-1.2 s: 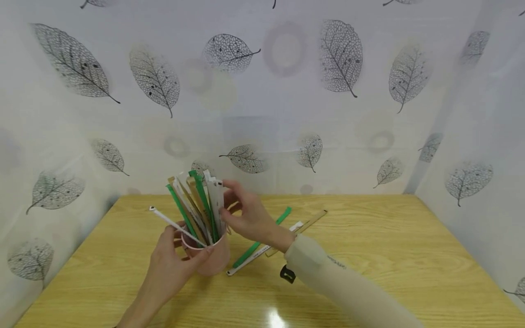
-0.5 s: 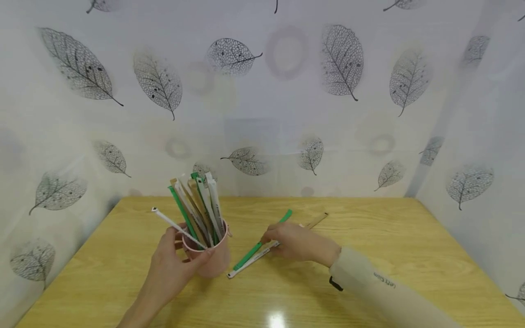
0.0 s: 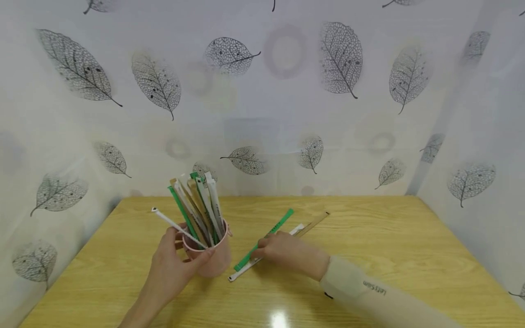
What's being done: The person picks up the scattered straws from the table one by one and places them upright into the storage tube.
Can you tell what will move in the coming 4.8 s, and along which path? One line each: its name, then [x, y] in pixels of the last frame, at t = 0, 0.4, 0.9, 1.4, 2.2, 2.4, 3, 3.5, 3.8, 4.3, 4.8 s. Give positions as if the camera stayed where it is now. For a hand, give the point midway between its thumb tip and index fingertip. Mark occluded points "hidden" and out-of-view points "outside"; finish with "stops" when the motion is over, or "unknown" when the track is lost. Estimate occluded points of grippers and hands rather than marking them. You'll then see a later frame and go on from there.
white paper-wrapped straw: [257, 260] [284, 239] [292, 234] [283, 228] [265, 215] [254, 202] [228, 180] [220, 201] [218, 212] [219, 222] [223, 218]
right hand: [258, 261] [249, 270] [239, 251] [240, 243] [249, 194] [246, 181] [230, 154] [214, 180] [214, 193] [213, 204] [230, 200]

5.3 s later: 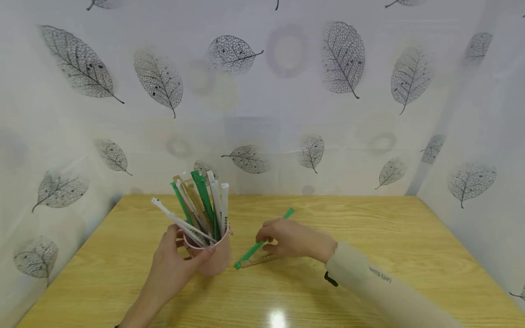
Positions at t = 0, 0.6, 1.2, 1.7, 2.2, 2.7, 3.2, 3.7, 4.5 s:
brown paper-wrapped straw: [272, 256] [255, 261] [266, 259] [263, 242] [272, 212] [250, 192] [237, 183] [226, 201] [221, 219]
right hand: [260, 247] [260, 265] [269, 262] [264, 244] [262, 195] [258, 169] [249, 161] [230, 180] [221, 207]

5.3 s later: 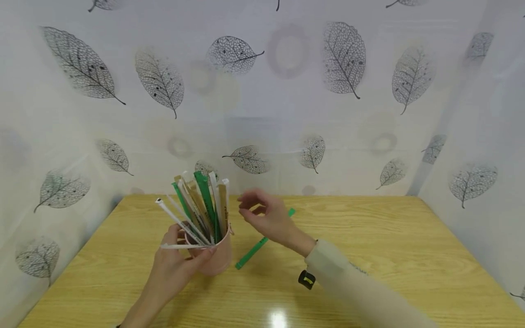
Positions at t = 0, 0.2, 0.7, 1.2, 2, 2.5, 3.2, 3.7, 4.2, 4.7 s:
green paper-wrapped straw: [265, 240] [265, 240] [261, 252] [277, 245] [256, 204] [253, 201] [225, 178] [220, 190] [221, 204] [222, 211]
right hand: [239, 208] [247, 224] [256, 259] [260, 256] [249, 204] [245, 181] [225, 153] [219, 165] [219, 183] [220, 196]

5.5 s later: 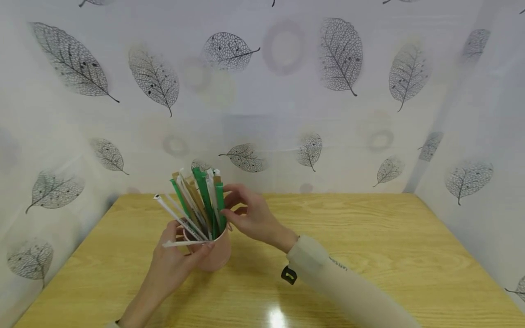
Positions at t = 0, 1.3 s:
left hand: [200, 233] [169, 263]
right hand: [219, 203] [336, 230]

